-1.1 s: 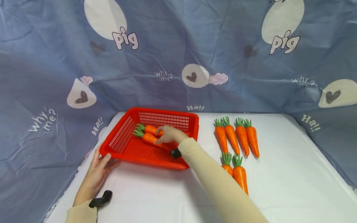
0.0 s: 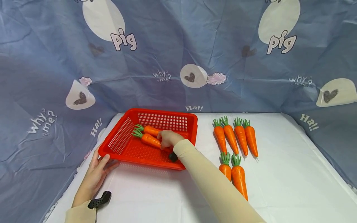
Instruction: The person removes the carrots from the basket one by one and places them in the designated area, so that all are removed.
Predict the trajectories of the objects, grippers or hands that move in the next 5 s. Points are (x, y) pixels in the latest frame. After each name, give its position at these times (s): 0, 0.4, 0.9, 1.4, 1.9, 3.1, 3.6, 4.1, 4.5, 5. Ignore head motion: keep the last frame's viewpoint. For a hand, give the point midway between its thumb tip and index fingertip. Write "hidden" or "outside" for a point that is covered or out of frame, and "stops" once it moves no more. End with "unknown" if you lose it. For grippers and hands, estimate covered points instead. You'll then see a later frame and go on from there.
orange carrot with green top: (152, 141) (152, 142) (151, 143) (150, 141) (151, 134) (164, 121) (177, 117) (186, 119) (194, 121) (203, 124)
right hand: (156, 144) (156, 145) (155, 148) (153, 145) (154, 140) (165, 130) (178, 128) (186, 130) (193, 133) (203, 136)

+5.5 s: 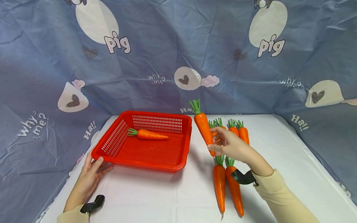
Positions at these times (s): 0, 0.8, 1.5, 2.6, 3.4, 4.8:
orange carrot with green top: (204, 129) (222, 137) (237, 149) (261, 171) (260, 183) (254, 183)
right hand: (204, 140) (220, 148) (234, 159) (257, 180) (256, 192) (250, 190)

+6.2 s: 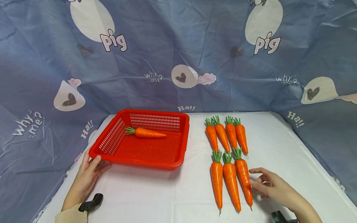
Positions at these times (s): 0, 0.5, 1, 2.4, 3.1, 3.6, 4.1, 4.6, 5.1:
right hand: (245, 177) (242, 170) (228, 167) (174, 133) (149, 127) (143, 130) (146, 134) (147, 137) (149, 141)

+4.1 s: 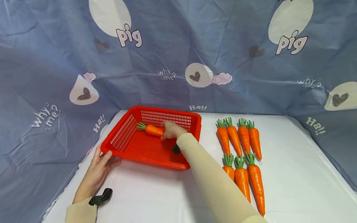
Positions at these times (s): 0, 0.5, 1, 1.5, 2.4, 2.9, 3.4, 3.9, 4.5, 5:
orange carrot with green top: (156, 131) (156, 133) (158, 135) (158, 135) (161, 130) (167, 126) (171, 123) (178, 122) (196, 125) (218, 133)
right hand: (157, 132) (157, 135) (159, 139) (157, 139) (158, 133) (164, 129) (167, 127) (175, 126) (193, 129) (215, 137)

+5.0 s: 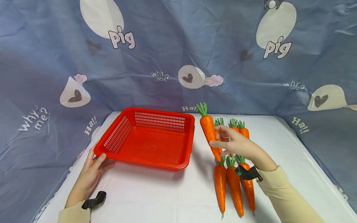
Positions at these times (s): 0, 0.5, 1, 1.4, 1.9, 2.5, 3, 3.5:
orange carrot with green top: (210, 134) (236, 147) (250, 161) (256, 168) (261, 176) (267, 182) (267, 186) (264, 186)
right hand: (208, 138) (232, 150) (245, 163) (253, 170) (257, 178) (264, 185) (263, 189) (260, 189)

